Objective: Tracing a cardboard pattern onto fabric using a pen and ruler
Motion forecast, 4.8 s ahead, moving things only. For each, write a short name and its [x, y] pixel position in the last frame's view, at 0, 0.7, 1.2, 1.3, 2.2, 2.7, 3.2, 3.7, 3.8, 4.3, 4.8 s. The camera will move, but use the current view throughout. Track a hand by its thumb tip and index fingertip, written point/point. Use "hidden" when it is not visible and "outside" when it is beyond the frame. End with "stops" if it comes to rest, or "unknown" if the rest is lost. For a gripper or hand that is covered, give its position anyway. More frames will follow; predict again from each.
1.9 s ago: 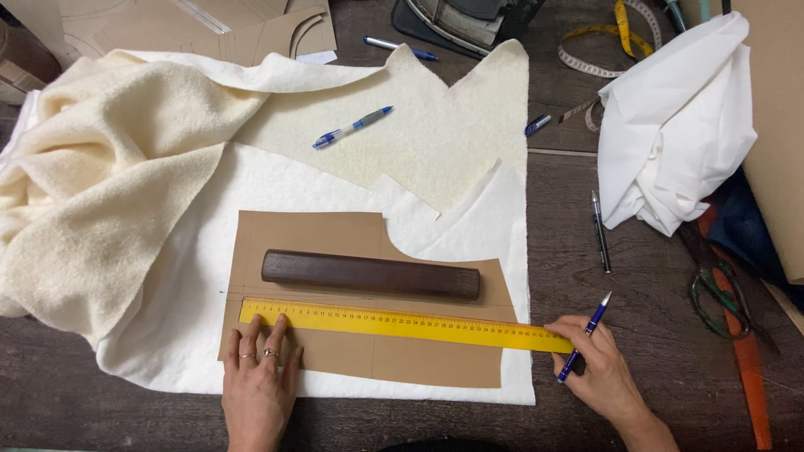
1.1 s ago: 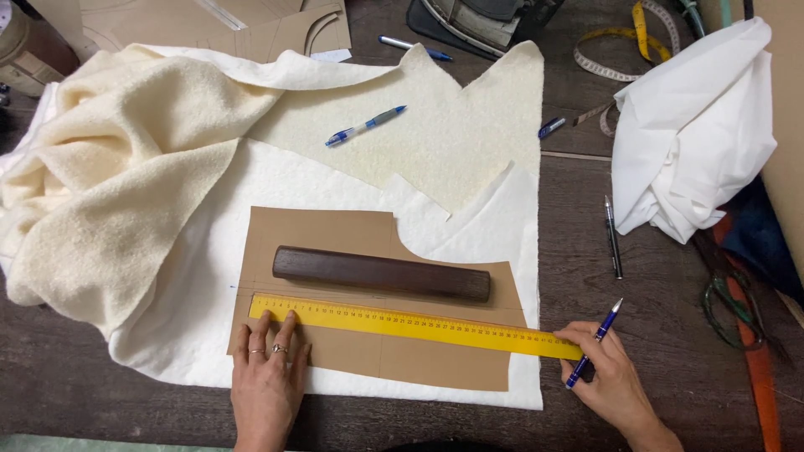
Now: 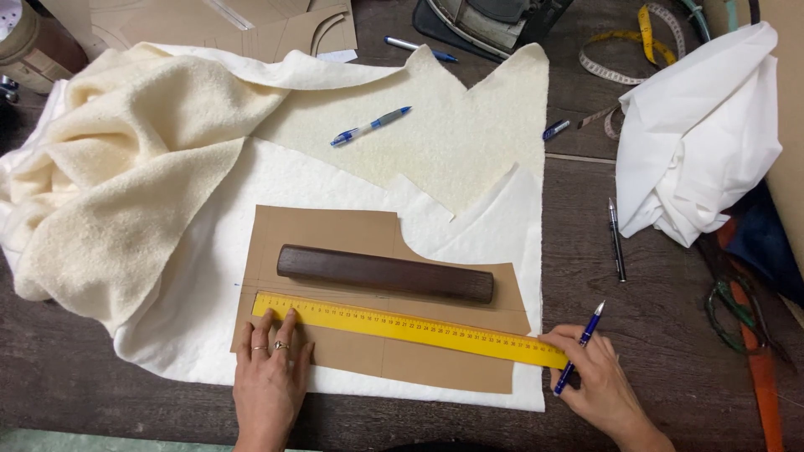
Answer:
yellow ruler: [415, 330] [575, 205] [586, 238] stops
dark blue pen with silver tip: [579, 349] [668, 346] [593, 346] [550, 347] [543, 345] [531, 321] [525, 325] [527, 324] [529, 324] [556, 313] [407, 246]
left hand: [311, 345]/[289, 311] [309, 346]/[267, 315] [351, 333]/[343, 307] [411, 341]/[411, 315] [456, 347]/[479, 314] [440, 357]/[451, 315] [311, 324]/[269, 288] [313, 319]/[273, 288] [281, 328]/[274, 288] [244, 314]/[264, 301] [304, 247]/[297, 234]
right hand: [555, 373]/[543, 338] [605, 331]/[636, 320] [557, 335]/[557, 320] [510, 348]/[518, 325] [521, 343]/[515, 335] [502, 326]/[504, 314] [497, 329]/[497, 321] [500, 327]/[498, 318] [502, 328]/[500, 317] [543, 300]/[532, 286] [388, 247]/[376, 230]

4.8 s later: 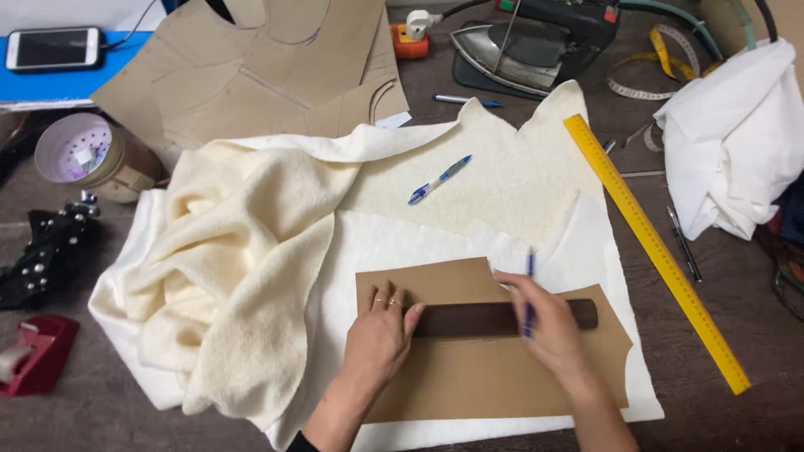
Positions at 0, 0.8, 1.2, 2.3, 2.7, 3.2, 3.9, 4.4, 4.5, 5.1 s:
dark blue pen with silver tip: [530, 294] [505, 276] [620, 297] [661, 324] [436, 250] [384, 260] [445, 255] [481, 251] [457, 251] [384, 259]
left hand: [421, 309]/[403, 295] [447, 299]/[413, 278] [462, 324]/[456, 297] [425, 319]/[413, 291] [430, 301]/[391, 278] [425, 304]/[379, 270] [429, 301]/[391, 279] [429, 301]/[395, 278] [431, 301]/[396, 277] [431, 302]/[387, 271]
right hand: [511, 298]/[494, 283] [504, 280]/[479, 262] [599, 291]/[584, 276] [698, 318]/[626, 293] [423, 256]/[415, 250] [373, 264]/[366, 264] [433, 260]/[435, 262] [466, 253]/[464, 255] [444, 258]/[441, 253] [378, 261]/[369, 262]

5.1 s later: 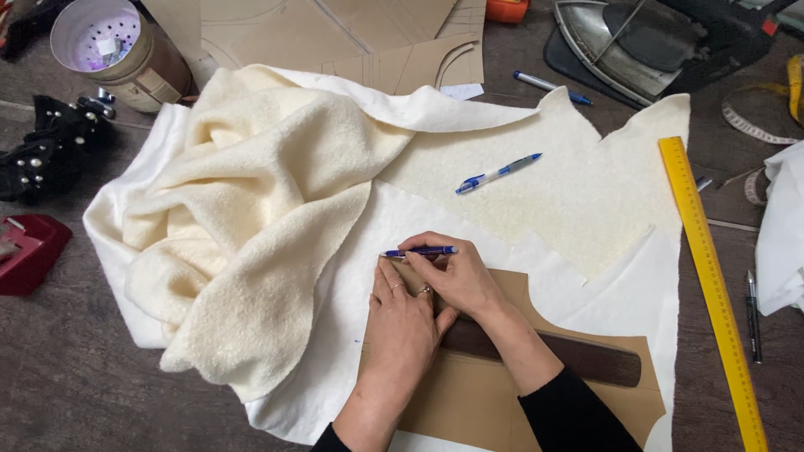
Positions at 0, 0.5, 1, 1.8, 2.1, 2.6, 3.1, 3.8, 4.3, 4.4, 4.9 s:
dark blue pen with silver tip: [418, 252] [418, 252] [418, 251] [446, 253] [420, 250] [411, 251] [434, 253] [449, 255] [448, 256] [454, 257] [471, 260]
left hand: [453, 310]/[413, 263] [455, 309]/[416, 275] [456, 309]/[415, 266] [470, 312]/[429, 275] [468, 313]/[426, 286] [468, 316]/[423, 286] [472, 318]/[427, 279] [474, 319]/[436, 285] [473, 319]/[439, 282] stops
right hand: [410, 253]/[400, 252] [409, 253]/[399, 251] [411, 253]/[399, 253] [436, 255]/[427, 249] [412, 254]/[402, 246] [401, 257]/[394, 250] [426, 257]/[419, 251] [440, 255]/[431, 250] [439, 257]/[431, 250] [445, 257]/[436, 251] [461, 259]/[453, 255]

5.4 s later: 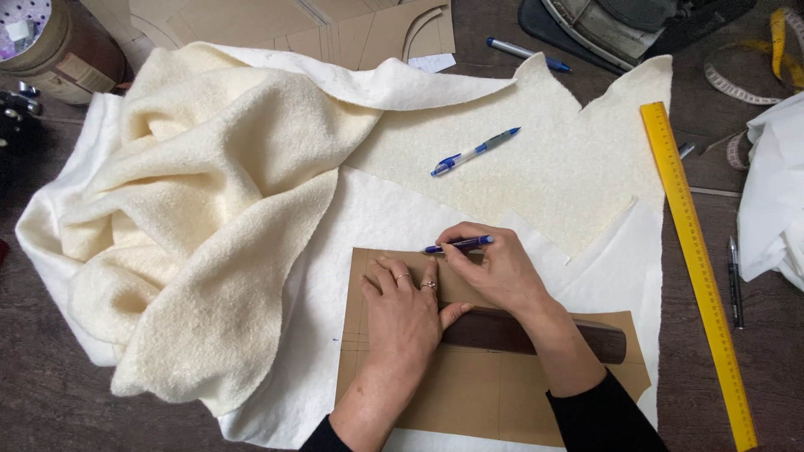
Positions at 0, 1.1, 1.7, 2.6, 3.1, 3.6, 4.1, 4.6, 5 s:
dark blue pen with silver tip: [457, 245] [474, 244] [493, 246] [510, 245] [533, 247] [541, 248] [541, 249] [550, 251] [577, 262]
left hand: [470, 306]/[431, 264] [515, 316]/[458, 265] [521, 321]/[475, 272] [524, 316]/[487, 263] [529, 317]/[496, 260] stops
right hand: [448, 246]/[439, 242] [464, 244]/[457, 245] [480, 245]/[473, 241] [499, 244]/[491, 244] [521, 245]/[511, 244] [529, 249]/[524, 246] [529, 247]/[521, 244] [537, 249]/[530, 245] [562, 259]/[555, 256]

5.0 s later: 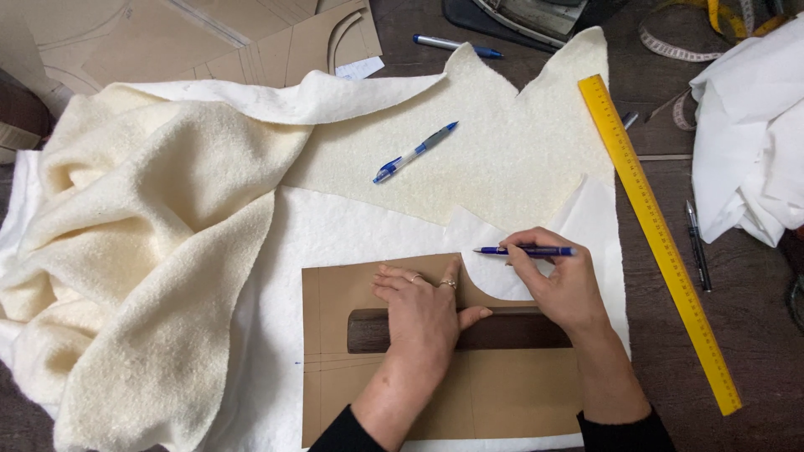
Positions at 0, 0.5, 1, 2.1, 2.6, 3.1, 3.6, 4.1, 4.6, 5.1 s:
dark blue pen with silver tip: [524, 251] [512, 278] [508, 277] [510, 282] [515, 288] [518, 291] [519, 292] [524, 298] [529, 298] [545, 297]
left hand: [488, 313]/[455, 261] [475, 299]/[455, 266] [483, 303]/[455, 270] [490, 309]/[457, 271] [490, 309]/[457, 270] [463, 279]/[456, 267] [461, 284]/[454, 272] [464, 286]/[451, 268] [471, 292]/[451, 258] [473, 293]/[450, 255]
right hand: [509, 250]/[503, 248] [506, 279]/[499, 271] [504, 278]/[497, 268] [507, 280]/[499, 274] [511, 287]/[504, 283] [514, 290]/[507, 285] [514, 289]/[507, 285] [519, 295]/[511, 292] [524, 296]/[517, 291] [539, 293]/[529, 290]

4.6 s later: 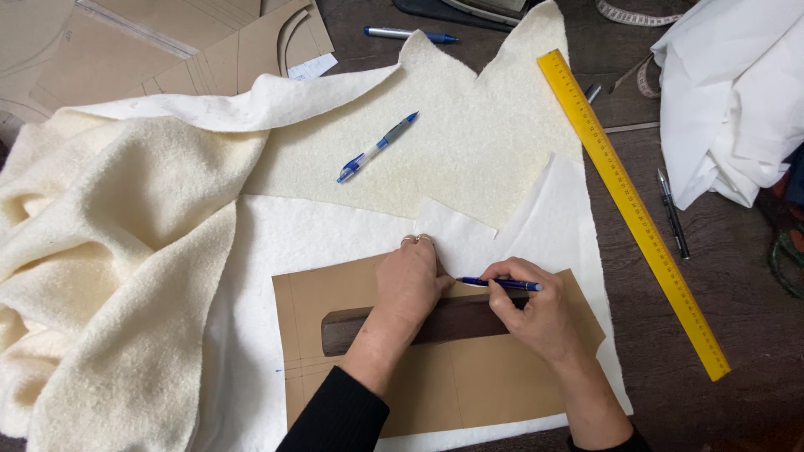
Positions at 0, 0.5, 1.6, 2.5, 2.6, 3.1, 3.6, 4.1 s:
dark blue pen with silver tip: [499, 284] [513, 281] [525, 280] [544, 279] [542, 279] [556, 277] [601, 278] [640, 326]
right hand: [494, 282]/[486, 278] [508, 278]/[498, 276] [520, 280]/[510, 280] [537, 282]/[527, 285] [534, 280]/[526, 282] [549, 280]/[541, 279] [593, 277]/[583, 274] [637, 320]/[628, 314]

